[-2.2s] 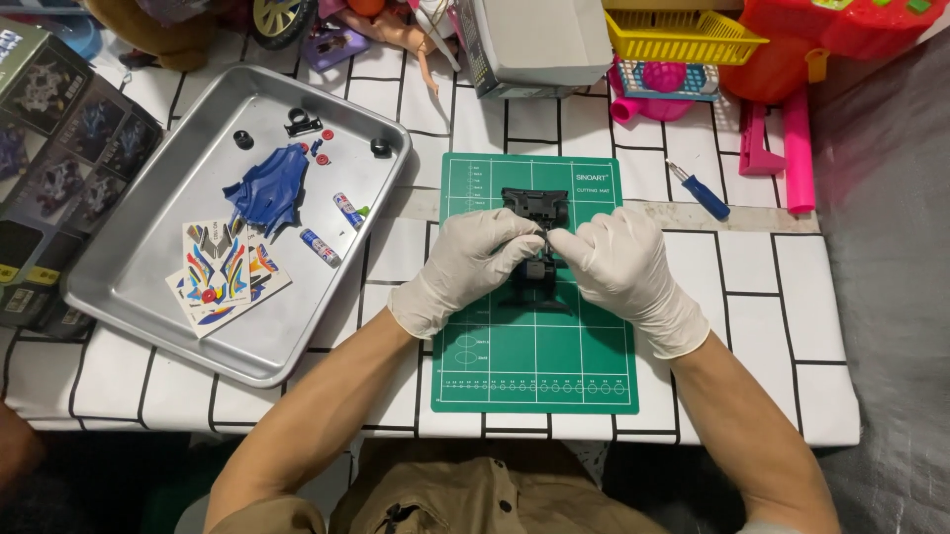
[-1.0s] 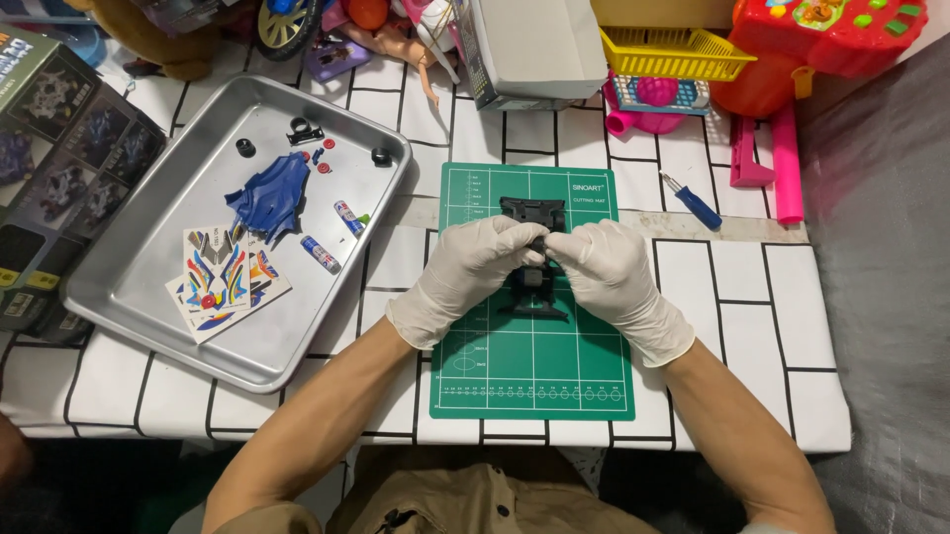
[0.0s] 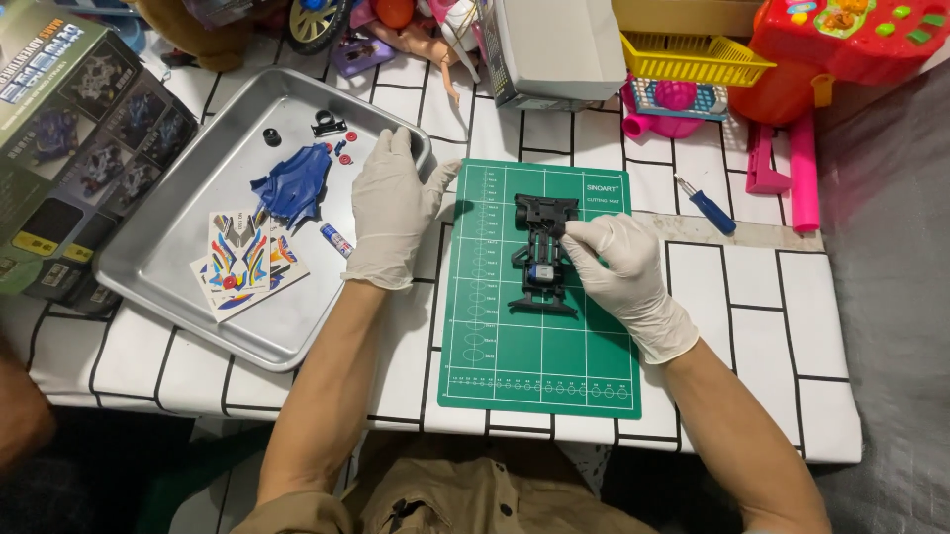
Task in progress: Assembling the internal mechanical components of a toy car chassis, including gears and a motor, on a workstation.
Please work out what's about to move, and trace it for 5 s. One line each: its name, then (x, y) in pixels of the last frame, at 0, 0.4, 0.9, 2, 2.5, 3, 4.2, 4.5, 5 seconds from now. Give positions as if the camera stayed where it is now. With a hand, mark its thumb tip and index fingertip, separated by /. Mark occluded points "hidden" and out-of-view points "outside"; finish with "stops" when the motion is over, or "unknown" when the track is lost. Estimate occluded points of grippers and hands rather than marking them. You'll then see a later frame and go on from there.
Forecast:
small black toy wheel: (403, 149) (404, 149) (526, 191) (562, 229) stops
left hand: (460, 164)/(403, 133) (462, 170)/(415, 161) (522, 203)/(534, 204) (549, 226)/(558, 201) (557, 235)/(563, 207) stops

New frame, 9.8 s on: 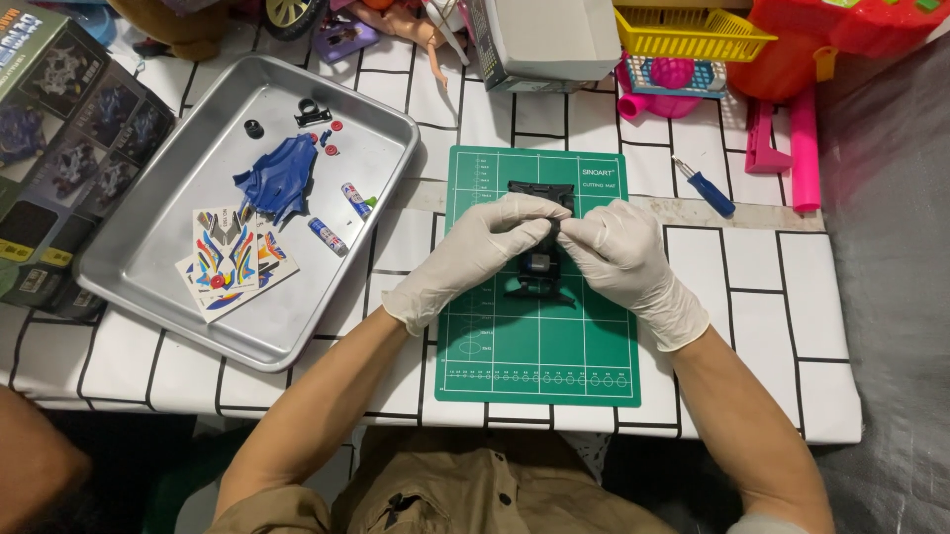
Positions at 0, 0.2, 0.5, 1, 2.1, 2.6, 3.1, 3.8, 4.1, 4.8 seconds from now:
left hand: (550, 227)/(565, 208) (554, 235)/(572, 212) (555, 243)/(571, 200) (541, 211)/(554, 189) (555, 242)/(554, 207) (559, 246)/(553, 211) (558, 248)/(552, 216) (555, 249)/(553, 220) stops

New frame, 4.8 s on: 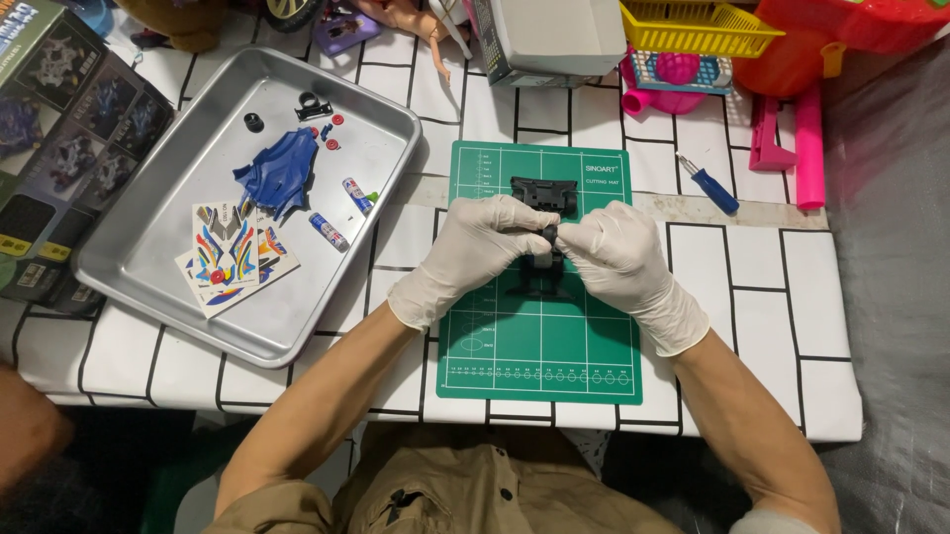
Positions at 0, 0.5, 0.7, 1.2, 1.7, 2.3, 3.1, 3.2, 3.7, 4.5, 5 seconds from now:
small black toy wheel: (549, 233) (549, 233) (549, 233) (549, 234) (549, 235) (556, 220) (559, 217) (559, 219) (574, 220) (594, 221) (593, 213)
left hand: (555, 251)/(552, 218) (556, 253)/(552, 219) (556, 253)/(552, 219) (557, 254)/(551, 221) (557, 254)/(553, 220) (564, 233)/(563, 201) (559, 212)/(559, 179) (550, 200)/(547, 176) (528, 191)/(531, 189) (507, 179)/(515, 144) (485, 166)/(492, 136)
right hand: (561, 227)/(545, 227) (559, 229)/(546, 229) (558, 228)/(545, 229) (554, 231)/(546, 235) (550, 233)/(544, 236) (563, 219)/(562, 223) (561, 214)/(568, 205) (562, 211)/(568, 207) (577, 206)/(568, 207) (590, 202)/(591, 196) (598, 202)/(598, 193)

